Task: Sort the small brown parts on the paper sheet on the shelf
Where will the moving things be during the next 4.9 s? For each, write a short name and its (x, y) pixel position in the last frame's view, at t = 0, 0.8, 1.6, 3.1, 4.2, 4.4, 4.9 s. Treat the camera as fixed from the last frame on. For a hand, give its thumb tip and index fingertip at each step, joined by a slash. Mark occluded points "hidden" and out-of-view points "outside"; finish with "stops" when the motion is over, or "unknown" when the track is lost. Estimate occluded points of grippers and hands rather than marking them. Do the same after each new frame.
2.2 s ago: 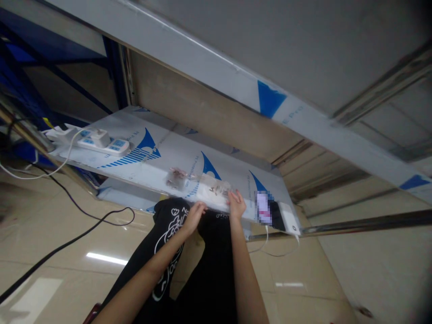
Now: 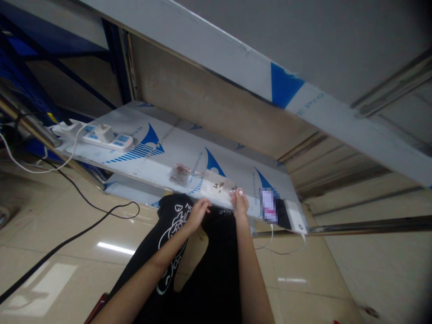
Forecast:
left hand: (209, 201)/(211, 205) (209, 202)/(211, 205) (209, 203)/(211, 206) (209, 202)/(211, 205) (210, 202)/(211, 205) (209, 202)/(211, 205) (213, 206)/(210, 191)
right hand: (237, 189)/(238, 190) (234, 189)/(236, 189) (235, 190)/(238, 190) (237, 189)/(238, 190) (235, 188)/(239, 188) (235, 189)/(239, 188) (230, 192)/(230, 187)

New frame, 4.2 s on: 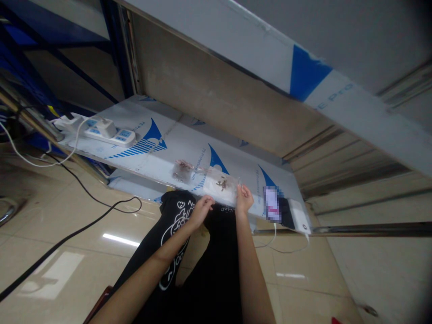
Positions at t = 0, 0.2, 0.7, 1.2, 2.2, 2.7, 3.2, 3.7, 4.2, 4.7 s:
small clear plastic bag: (230, 186) (231, 186) (224, 188) (218, 213) (211, 209) stops
left hand: (213, 200)/(214, 203) (213, 200)/(214, 203) (216, 204)/(214, 189) (218, 205)/(216, 210) (205, 196)/(205, 199) (208, 197)/(207, 202) (211, 198)/(209, 203) (209, 199)/(207, 200) (211, 201)/(210, 200) (212, 202)/(211, 201)
right hand: (239, 186)/(242, 186) (239, 187)/(243, 186) (234, 190)/(234, 185) (226, 205)/(222, 201) (222, 203)/(217, 205) (222, 202)/(218, 202) (226, 201)/(222, 200) (224, 201)/(220, 201) (219, 203)/(218, 203) (219, 203)/(218, 204)

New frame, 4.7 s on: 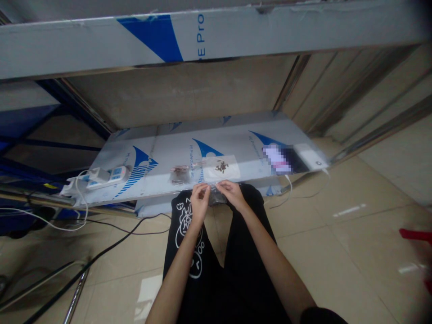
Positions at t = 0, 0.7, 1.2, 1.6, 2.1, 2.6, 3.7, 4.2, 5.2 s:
small clear plastic bag: (215, 195) (215, 196) (213, 196) (213, 196) (214, 196) (212, 193) (201, 171) stops
left hand: (210, 189)/(210, 188) (211, 189)/(211, 189) (206, 188)/(206, 193) (209, 188)/(210, 189) (209, 188)/(209, 190) (205, 188)/(209, 190) (196, 175)/(199, 171) (201, 178)/(199, 172) (203, 181)/(202, 173)
right hand: (217, 186)/(217, 187) (215, 188)/(216, 189) (216, 185)/(219, 192) (213, 187)/(216, 192) (212, 187)/(215, 190) (213, 184)/(214, 191) (207, 171)/(204, 165) (205, 175)/(203, 169) (206, 177)/(202, 174)

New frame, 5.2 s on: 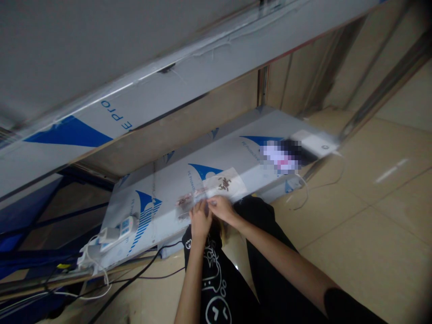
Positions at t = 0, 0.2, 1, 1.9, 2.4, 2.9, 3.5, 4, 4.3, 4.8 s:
small clear plastic bag: hidden hidden (184, 203) (184, 203) (184, 203) (183, 205) (196, 205) (200, 207) (205, 208) (213, 211)
left hand: (209, 208)/(207, 199) (208, 207)/(205, 205) (207, 212)/(205, 210) (205, 213)/(205, 205) (205, 211)/(206, 202) (192, 211)/(190, 205) (187, 207)/(187, 200) (202, 205)/(201, 203) (206, 201)/(209, 208) (208, 203)/(210, 213)

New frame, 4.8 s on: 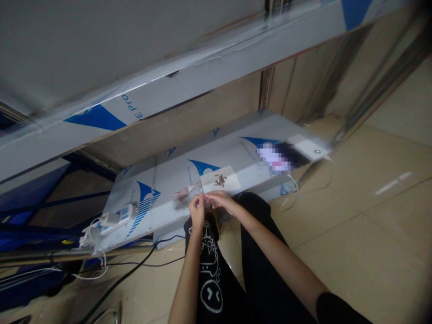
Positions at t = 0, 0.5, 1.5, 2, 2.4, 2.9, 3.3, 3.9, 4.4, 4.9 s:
small clear plastic bag: (207, 202) (210, 200) (213, 197) (210, 198) (205, 197) (202, 197) (213, 184) (220, 180) (217, 182) (211, 195)
left hand: (203, 195)/(204, 204) (208, 194)/(209, 203) (210, 198)/(212, 203) (210, 200)/(212, 203) (202, 200)/(206, 204) (195, 198)/(201, 202) (191, 197)/(197, 198) (192, 199)/(199, 201) (203, 197)/(194, 186) (206, 197)/(203, 189)
right hand: (206, 195)/(204, 197) (209, 195)/(208, 197) (217, 192)/(215, 193) (214, 195)/(212, 186) (212, 194)/(210, 186) (211, 190)/(207, 190) (222, 177)/(221, 174) (227, 174)/(227, 173) (227, 174)/(227, 172) (212, 193)/(212, 194)

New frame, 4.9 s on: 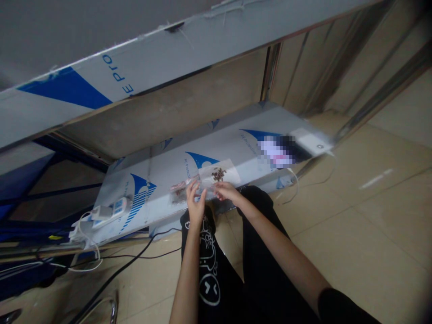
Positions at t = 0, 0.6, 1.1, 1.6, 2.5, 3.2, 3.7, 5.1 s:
small clear plastic bag: (211, 189) (204, 188) (203, 189) (204, 189) (205, 189) (204, 191) (206, 191) (198, 192)
left hand: (205, 191)/(202, 183) (198, 189)/(200, 190) (197, 189)/(199, 190) (196, 189)/(198, 191) (200, 188)/(200, 189) (203, 189)/(203, 189) (204, 189)/(204, 188) (190, 194)/(190, 189)

